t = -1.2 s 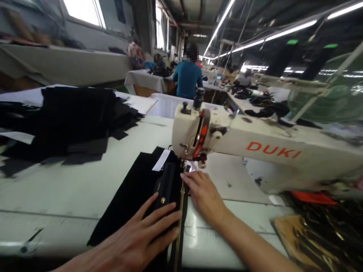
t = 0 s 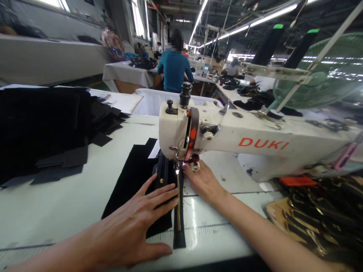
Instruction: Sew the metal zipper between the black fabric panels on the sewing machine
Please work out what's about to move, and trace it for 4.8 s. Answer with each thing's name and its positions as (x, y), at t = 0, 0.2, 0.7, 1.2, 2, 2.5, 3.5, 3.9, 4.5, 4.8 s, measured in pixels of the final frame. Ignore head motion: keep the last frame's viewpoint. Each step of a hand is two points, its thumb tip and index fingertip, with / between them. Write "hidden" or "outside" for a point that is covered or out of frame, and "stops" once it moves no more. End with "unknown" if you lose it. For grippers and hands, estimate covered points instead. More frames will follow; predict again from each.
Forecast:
black fabric panel with white label and trim: (142, 185) (139, 180) (141, 184) (138, 180) (141, 161) (144, 154) (143, 146) (170, 155) (216, 172) (213, 175)
gold metal zipper on black tape: (179, 204) (180, 201) (180, 203) (178, 203) (176, 182) (176, 173) (176, 170) (180, 175) (186, 183) (181, 185)
left hand: (166, 250)/(185, 202) (166, 253)/(186, 203) (169, 250)/(185, 204) (166, 264)/(186, 209) (167, 219)/(182, 186) (167, 210)/(179, 175) (164, 173)/(168, 155) (127, 168)/(128, 162) unknown
right hand: (187, 172)/(182, 171) (185, 172)/(182, 170) (185, 167)/(185, 168) (184, 181)/(180, 172) (187, 195)/(172, 189) (188, 189)/(175, 177) (196, 185)/(180, 174) unknown

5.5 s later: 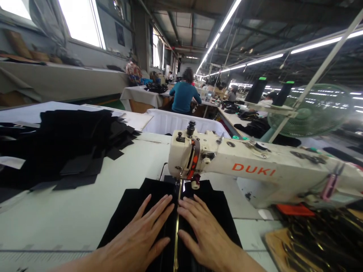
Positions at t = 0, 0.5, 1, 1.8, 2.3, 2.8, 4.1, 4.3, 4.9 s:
black fabric panel with white label and trim: (210, 215) (210, 212) (212, 208) (211, 206) (209, 202) (208, 222) (213, 226) (212, 219) (213, 234)
gold metal zipper on black tape: (177, 228) (177, 224) (178, 218) (177, 215) (177, 213) (178, 217) (179, 204) (178, 205) (177, 225)
plain black fabric panel: (139, 219) (142, 211) (143, 203) (142, 201) (143, 198) (138, 220) (119, 234) (117, 238) (124, 242)
left hand: (167, 238)/(180, 211) (165, 228)/(182, 204) (165, 225)/(183, 199) (163, 225)/(182, 197) (165, 218)/(182, 192) (168, 216)/(180, 194) (168, 245)/(168, 227) (180, 229)/(180, 224) outside
right hand: (182, 233)/(175, 212) (185, 229)/(177, 210) (186, 228)/(176, 209) (187, 224)/(177, 202) (187, 213)/(177, 193) (183, 215)/(178, 196) (193, 224)/(185, 217) (190, 225)/(183, 220) outside/(171, 256)

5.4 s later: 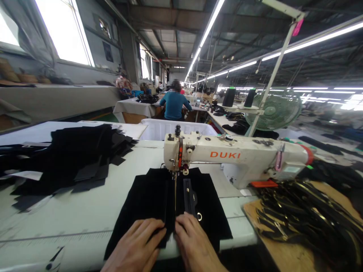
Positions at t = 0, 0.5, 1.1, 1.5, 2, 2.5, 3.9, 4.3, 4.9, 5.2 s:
black fabric panel with white label and trim: (203, 204) (204, 205) (203, 205) (202, 203) (201, 203) (198, 194) (199, 182) stops
gold metal zipper on black tape: (175, 198) (176, 204) (175, 203) (175, 203) (174, 202) (174, 193) (173, 181) stops
plain black fabric panel: (145, 206) (144, 210) (143, 210) (143, 210) (141, 207) hidden (150, 173) stops
left hand: (155, 220)/(164, 203) (153, 249)/(173, 228) (153, 249)/(175, 230) (161, 269)/(175, 232) outside/(174, 231) unknown
right hand: (179, 236)/(169, 223) (180, 240)/(173, 225) (176, 231)/(172, 232) (180, 234)/(174, 221) (176, 230)/(171, 229) (174, 213)/(173, 217) (177, 187)/(175, 183) (177, 186)/(177, 183) (179, 185)/(179, 179) (180, 179)/(180, 176)

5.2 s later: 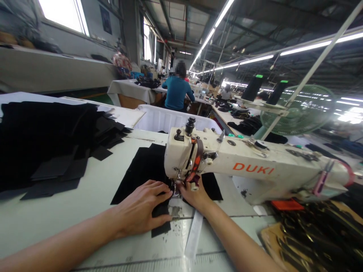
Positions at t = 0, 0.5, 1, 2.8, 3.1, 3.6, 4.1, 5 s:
black fabric panel with white label and trim: (205, 189) (207, 190) (206, 187) outside outside outside outside outside
gold metal zipper on black tape: (175, 187) (175, 186) (175, 183) outside outside outside outside outside
plain black fabric panel: (143, 174) (143, 172) (146, 170) outside outside outside outside outside
left hand: (170, 217)/(174, 196) (168, 217)/(175, 194) (169, 212)/(175, 188) outside/(131, 245) outside/(131, 246) outside/(130, 251) outside/(133, 249) unknown
right hand: (181, 183)/(182, 179) (180, 198)/(172, 190) (181, 194)/(173, 185) unknown

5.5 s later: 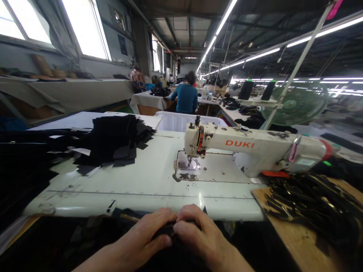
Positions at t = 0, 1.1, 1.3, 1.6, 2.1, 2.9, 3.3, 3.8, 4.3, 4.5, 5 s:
black fabric panel with white label and trim: (177, 240) (186, 239) (192, 235) (195, 231) (201, 226) (196, 231) (192, 237) (190, 238) (188, 232) stops
gold metal zipper on black tape: (136, 219) (166, 234) (170, 231) (170, 227) (174, 231) (169, 231) (168, 232) (167, 233) (163, 221) (165, 218) (161, 230)
plain black fabric panel: (162, 258) (168, 258) (173, 256) (176, 253) (184, 252) (178, 257) (178, 254) (177, 252) (177, 249) (177, 251) (172, 257)
left hand: (171, 236)/(180, 224) (173, 241)/(170, 226) (172, 236)/(174, 226) (171, 230)/(173, 227) (173, 234)/(179, 226) (165, 232)/(179, 229) (165, 235)/(178, 232) (165, 236)/(177, 228) (164, 235)/(176, 231) (165, 234)/(178, 229) (170, 238)/(169, 233)
right hand: (182, 229)/(173, 227) (179, 242)/(183, 235) (184, 239)/(188, 234) (193, 235)/(193, 219) (205, 225)/(206, 215) (207, 222)/(209, 216) (198, 227)/(197, 220) (198, 231)/(202, 237) (197, 233)/(197, 238) (199, 237)/(200, 231) (199, 229)/(206, 236)

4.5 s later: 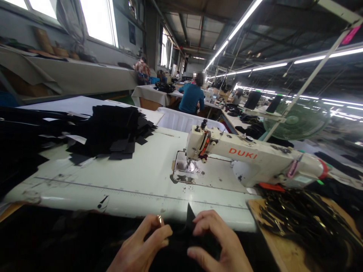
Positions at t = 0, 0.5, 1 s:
gold metal zipper on black tape: (161, 222) (157, 235) (159, 231)
plain black fabric panel: (171, 260) (165, 266) (164, 262)
left hand: (160, 239)/(174, 236) (165, 244)/(164, 239) (170, 234)/(164, 238)
right hand: (195, 246)/(198, 241) (197, 239)/(203, 247) (192, 230)/(197, 224)

